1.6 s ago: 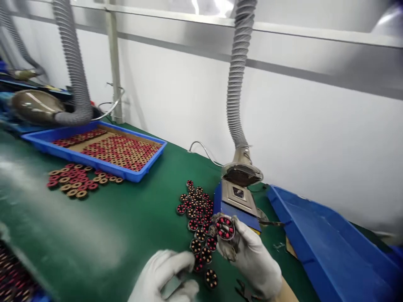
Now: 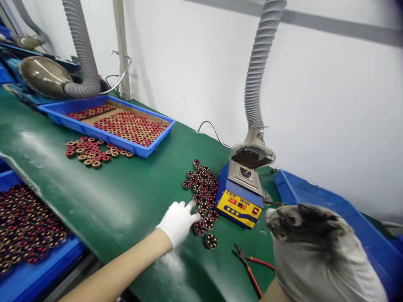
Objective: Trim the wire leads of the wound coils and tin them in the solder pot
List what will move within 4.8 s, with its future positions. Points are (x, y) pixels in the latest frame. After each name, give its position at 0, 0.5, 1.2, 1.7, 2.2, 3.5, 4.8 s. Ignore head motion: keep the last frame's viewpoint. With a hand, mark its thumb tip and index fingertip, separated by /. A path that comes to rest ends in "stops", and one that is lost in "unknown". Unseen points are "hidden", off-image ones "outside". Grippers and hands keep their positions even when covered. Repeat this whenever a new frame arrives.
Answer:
left hand: (189, 224)/(199, 218) (233, 195)/(247, 193) (250, 201)/(261, 189) (253, 196)/(261, 187) (255, 200)/(268, 183) (232, 177)/(243, 178) (233, 180)/(243, 180)
right hand: (332, 225)/(319, 215) (267, 187)/(258, 179) (269, 200)/(263, 185) (288, 197)/(281, 183) (268, 192)/(260, 176) (260, 191)/(252, 177) (261, 192)/(248, 182)

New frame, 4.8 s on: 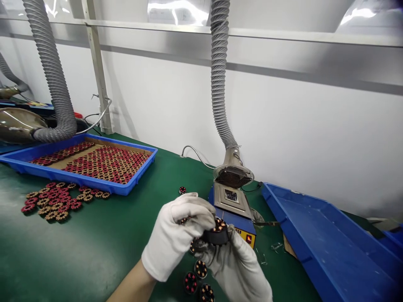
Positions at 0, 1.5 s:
left hand: (203, 221)/(211, 220) (223, 226)/(223, 205)
right hand: (232, 230)/(220, 219) (216, 237)/(231, 233)

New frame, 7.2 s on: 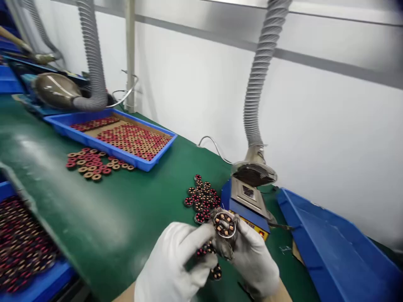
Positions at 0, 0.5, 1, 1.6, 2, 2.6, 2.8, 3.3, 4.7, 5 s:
copper wound coil in metal ring: hidden (37, 262) (2, 287) hidden hidden hidden hidden hidden hidden hidden
red wound coil in metal ring: hidden hidden hidden hidden (275, 224) (257, 223) (267, 225) (260, 216) (250, 218) (250, 217)
left hand: (202, 253)/(211, 232) (29, 280)/(44, 264) (4, 293)/(15, 283) (201, 256)/(202, 251) (254, 222)/(280, 218) (252, 221)/(263, 214) (249, 222)/(266, 218) (256, 225)/(268, 211) (237, 210)/(250, 211) (241, 213)/(253, 210)

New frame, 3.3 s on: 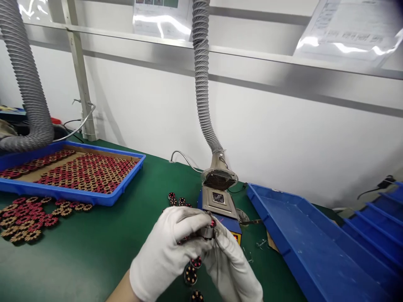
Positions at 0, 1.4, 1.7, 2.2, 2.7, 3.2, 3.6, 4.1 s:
red wound coil in metal ring: (207, 228) (197, 234) (200, 232) (206, 232) (203, 236) (193, 238) (201, 237) (200, 225)
left hand: (206, 239)/(212, 221) (187, 228)/(195, 227) (192, 231)/(200, 224) (197, 236)/(205, 227) (181, 235)/(198, 233) (178, 225)/(183, 224) (183, 233)/(197, 236) (200, 225)/(204, 211)
right hand: (215, 231)/(211, 216) (206, 232)/(200, 215) (208, 229)/(203, 214) (219, 229)/(204, 222) (215, 238)/(204, 219) (208, 243)/(200, 220) (213, 241)/(204, 220) (197, 243)/(200, 234)

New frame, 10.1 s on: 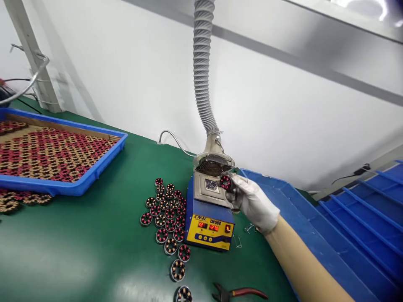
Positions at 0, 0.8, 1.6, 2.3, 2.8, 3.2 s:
red wound coil in metal ring: (225, 182) outside hidden hidden hidden hidden
copper wound coil in metal ring: hidden hidden hidden hidden (234, 258) (225, 268)
right hand: (231, 176)/(228, 178) outside/(97, 298) outside (270, 274)/(255, 249) (244, 264)/(235, 231) outside/(242, 258)

